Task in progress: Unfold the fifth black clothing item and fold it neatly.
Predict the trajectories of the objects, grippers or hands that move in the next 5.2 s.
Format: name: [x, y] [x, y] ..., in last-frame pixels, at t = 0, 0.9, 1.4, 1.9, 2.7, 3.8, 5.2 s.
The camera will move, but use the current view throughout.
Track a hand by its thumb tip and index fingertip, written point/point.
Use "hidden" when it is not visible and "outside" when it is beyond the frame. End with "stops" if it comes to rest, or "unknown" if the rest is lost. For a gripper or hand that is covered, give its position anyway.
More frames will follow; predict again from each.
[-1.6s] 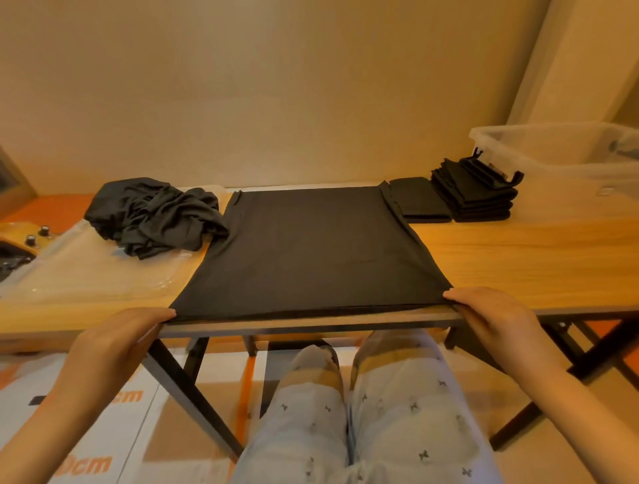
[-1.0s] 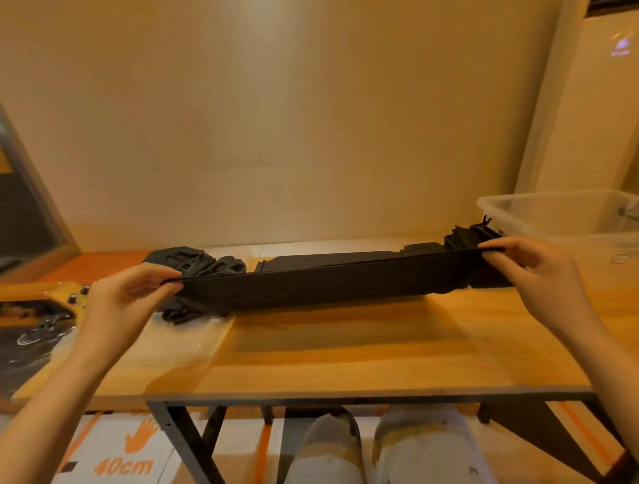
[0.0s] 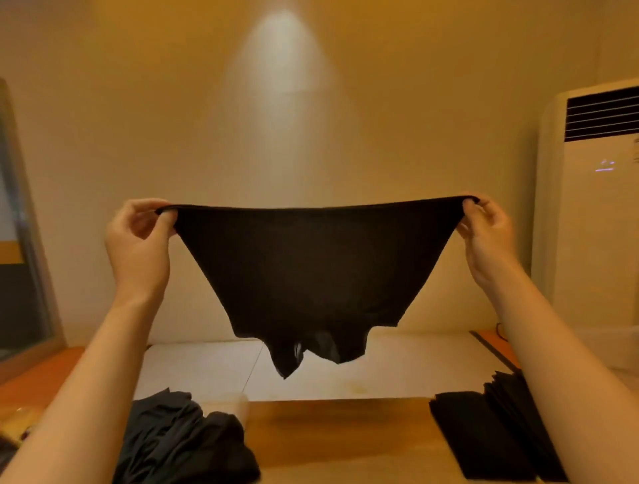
black sleeveless shirt: [315, 271] outside outside outside outside outside outside
left hand: [170, 208]/[170, 201] outside outside outside [267, 416]/[262, 387] outside outside/[335, 459]
right hand: [463, 192]/[456, 197] outside outside [560, 476]/[546, 469] [412, 397]/[417, 371] outside outside

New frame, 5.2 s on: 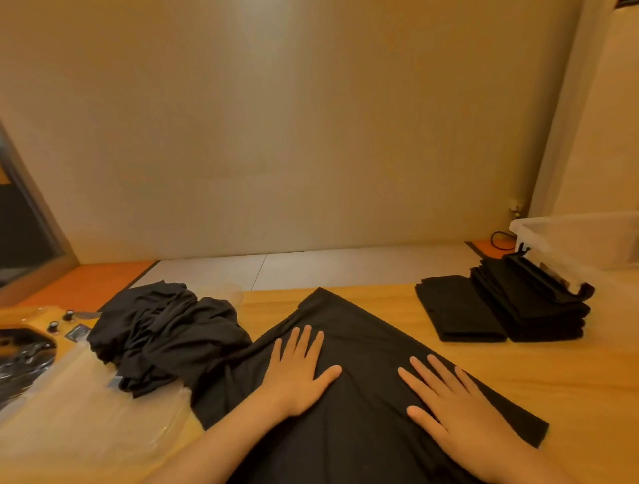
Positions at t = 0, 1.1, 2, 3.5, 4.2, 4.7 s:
black sleeveless shirt: [359, 404] [336, 397] [340, 404] [341, 395] [351, 408] [352, 391]
left hand: [338, 365]/[322, 328] [303, 368]/[300, 324] [308, 462]/[301, 388] [314, 343]/[315, 318] [306, 321]/[294, 302] [309, 308]/[295, 291]
right hand: [418, 406]/[394, 355] [389, 405]/[385, 350] [384, 438]/[387, 382] [351, 350]/[349, 320] [376, 317]/[380, 295] [376, 300]/[383, 281]

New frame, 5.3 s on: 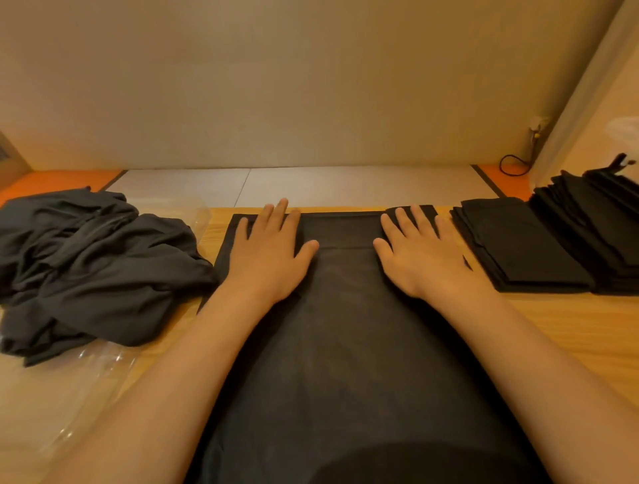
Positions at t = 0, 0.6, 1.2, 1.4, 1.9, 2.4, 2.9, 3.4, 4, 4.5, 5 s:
black sleeveless shirt: [351, 339] [354, 361] [362, 403] [362, 403] [358, 399] outside [368, 339] [350, 296] [348, 287] [341, 380] [354, 364]
left hand: [313, 238]/[294, 201] [320, 264]/[299, 219] outside/[211, 478] outside/[192, 449] outside outside [203, 300]/[227, 303] [262, 221]/[258, 229] [316, 306]/[293, 260] [320, 287]/[321, 228] [362, 422]/[325, 330]
right hand: [378, 235]/[387, 208] [379, 243]/[383, 204] outside outside outside unknown

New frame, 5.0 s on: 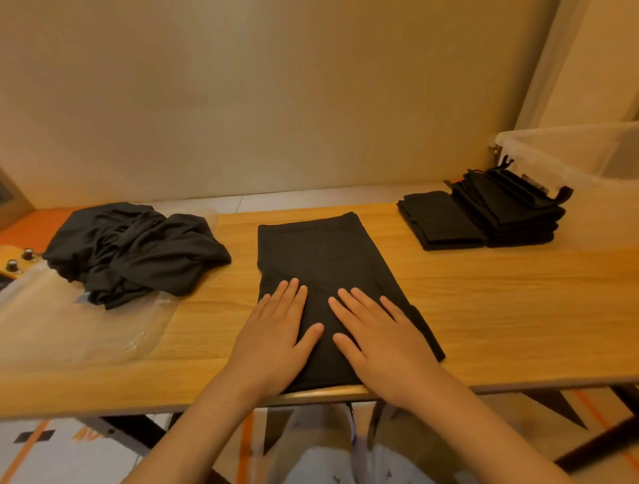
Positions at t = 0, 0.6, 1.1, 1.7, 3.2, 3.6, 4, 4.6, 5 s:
black sleeveless shirt: [324, 294] [324, 299] [326, 294] [326, 294] [326, 294] [325, 291] [330, 298] [341, 307] [335, 273]
left hand: [327, 315]/[304, 273] [292, 312]/[259, 274] [311, 250]/[301, 227] [284, 238]/[268, 220] [285, 270]/[280, 241] [292, 352]/[302, 294] [283, 414]/[301, 361] [269, 362]/[290, 331] [276, 230]/[284, 237]
right hand: [337, 329]/[329, 286] [366, 301]/[365, 262] [316, 253]/[311, 230] [340, 240]/[343, 217] [362, 251]/[362, 226] [373, 319]/[358, 279] [389, 397]/[379, 340] [414, 337]/[395, 336] [367, 227]/[369, 236]

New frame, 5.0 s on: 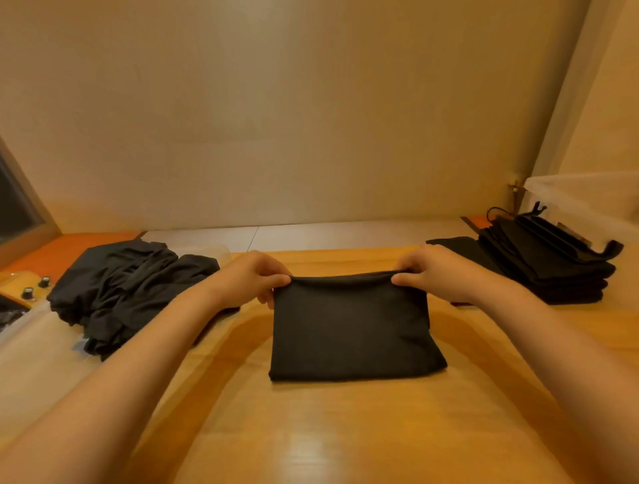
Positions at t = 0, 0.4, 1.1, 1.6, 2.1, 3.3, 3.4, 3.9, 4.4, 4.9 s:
black sleeveless shirt: [352, 327] [355, 328] [355, 308] [354, 311] [352, 311] [346, 307] [346, 307] [346, 307] [355, 305] [368, 366]
left hand: [289, 277]/[297, 284] [291, 283]/[298, 279] [297, 253]/[301, 245] [297, 267]/[305, 260] [291, 268]/[298, 259] [309, 269]/[299, 238] [327, 271]/[319, 237] [322, 296]/[320, 269] [334, 333]/[327, 295] [303, 320]/[305, 286]
right hand: [388, 277]/[391, 287] [384, 278]/[383, 279] [388, 247]/[385, 248] [389, 262]/[386, 264] [390, 260]/[386, 257] [379, 261]/[382, 237] [360, 263]/[358, 239] [362, 291]/[360, 267] [355, 347]/[349, 306] [333, 452]/[333, 402]

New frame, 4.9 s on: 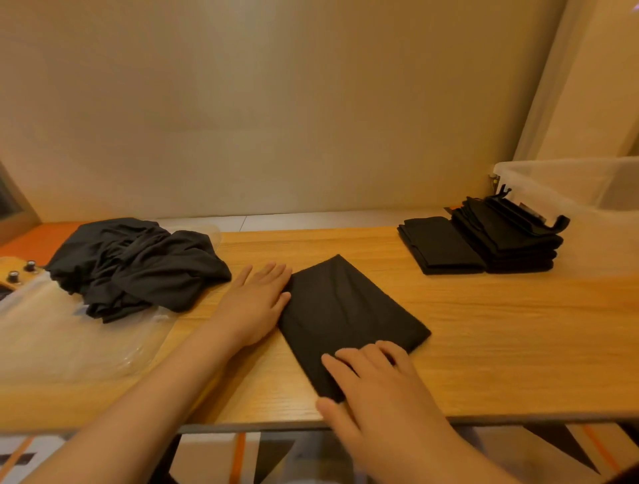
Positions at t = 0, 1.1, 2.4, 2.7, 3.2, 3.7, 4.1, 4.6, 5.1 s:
black sleeveless shirt: [346, 321] [340, 359] [339, 324] [340, 324] [340, 324] [340, 331] [340, 280] [346, 330] [341, 329]
left hand: [290, 287]/[291, 257] [291, 421]/[321, 384] [289, 282]/[290, 270] [324, 302]/[328, 278] [308, 312]/[309, 284] [310, 324]/[309, 304] [305, 274]/[307, 267] [320, 360]/[323, 339] [312, 316]/[317, 287]
right hand: [314, 382]/[316, 350] [405, 430]/[369, 397] [381, 274]/[382, 264] [325, 310]/[314, 288] [363, 310]/[360, 280] [353, 308]/[344, 293] [367, 272]/[365, 264] [376, 363]/[367, 338] [364, 317]/[357, 286]

